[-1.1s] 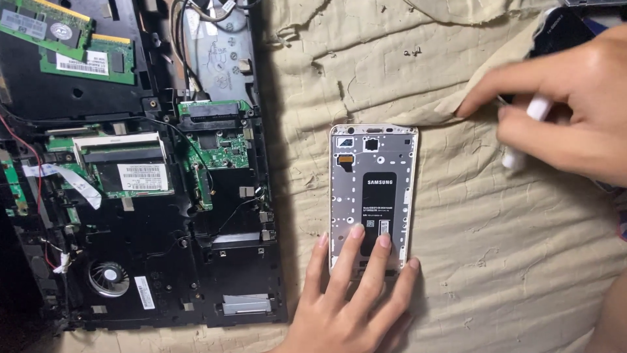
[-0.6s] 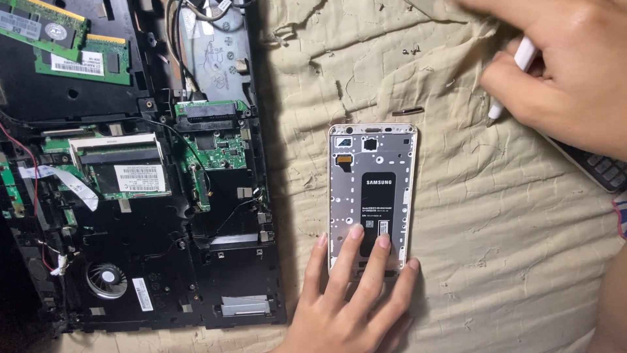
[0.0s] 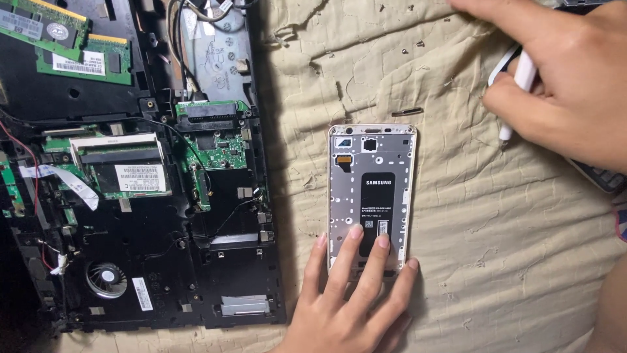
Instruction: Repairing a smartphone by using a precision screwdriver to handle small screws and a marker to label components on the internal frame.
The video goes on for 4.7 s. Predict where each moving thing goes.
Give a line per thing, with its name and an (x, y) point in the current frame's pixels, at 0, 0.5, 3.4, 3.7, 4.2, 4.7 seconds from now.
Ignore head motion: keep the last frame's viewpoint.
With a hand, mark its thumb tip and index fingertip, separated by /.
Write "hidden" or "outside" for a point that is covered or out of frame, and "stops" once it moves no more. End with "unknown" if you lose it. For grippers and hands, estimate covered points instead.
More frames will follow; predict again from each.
white precision screwdriver: (518, 90) (526, 82) (464, 104) (458, 349) outside outside
tiny metal screw: (419, 44) (419, 44) hidden hidden outside (405, 345)
left hand: (409, 310)/(415, 265) (409, 310)/(415, 265) outside outside/(404, 333) outside outside
right hand: (503, 74)/(454, 8) (507, 71)/(458, 12) (466, 109)/(453, 89) outside/(435, 314) outside outside/(441, 330)

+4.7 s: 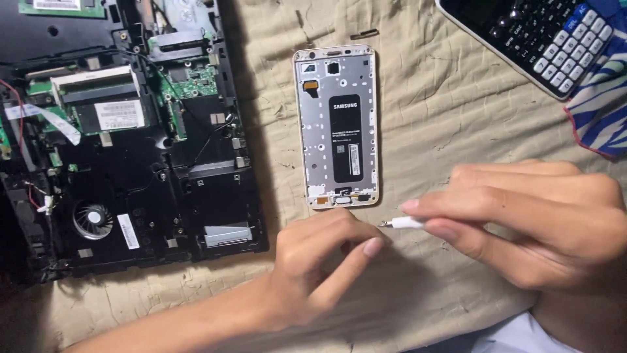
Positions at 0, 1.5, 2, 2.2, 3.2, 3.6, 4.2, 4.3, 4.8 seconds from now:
white precision screwdriver: (413, 223) (372, 202) (368, 201) (369, 200) (364, 197) (365, 197) (414, 174) (388, 179) (340, 183)
tiny metal screw: (381, 226) (341, 203) (338, 203) (338, 202) hidden hidden hidden hidden hidden
left hand: (373, 243)/(379, 246) (331, 201)/(341, 214) (330, 203)/(339, 216) (329, 202)/(340, 213) (327, 200)/(336, 212) (330, 201)/(340, 213) (385, 266)/(387, 246) (395, 272)/(402, 250) (377, 250)/(401, 225)
right hand: (420, 222)/(411, 203) (391, 211)/(378, 193) (386, 210)/(373, 195) (388, 207)/(372, 193) (382, 204)/(369, 192) (380, 203)/(367, 190) (426, 177)/(428, 169) (392, 186)/(399, 179) (321, 189)/(321, 202)

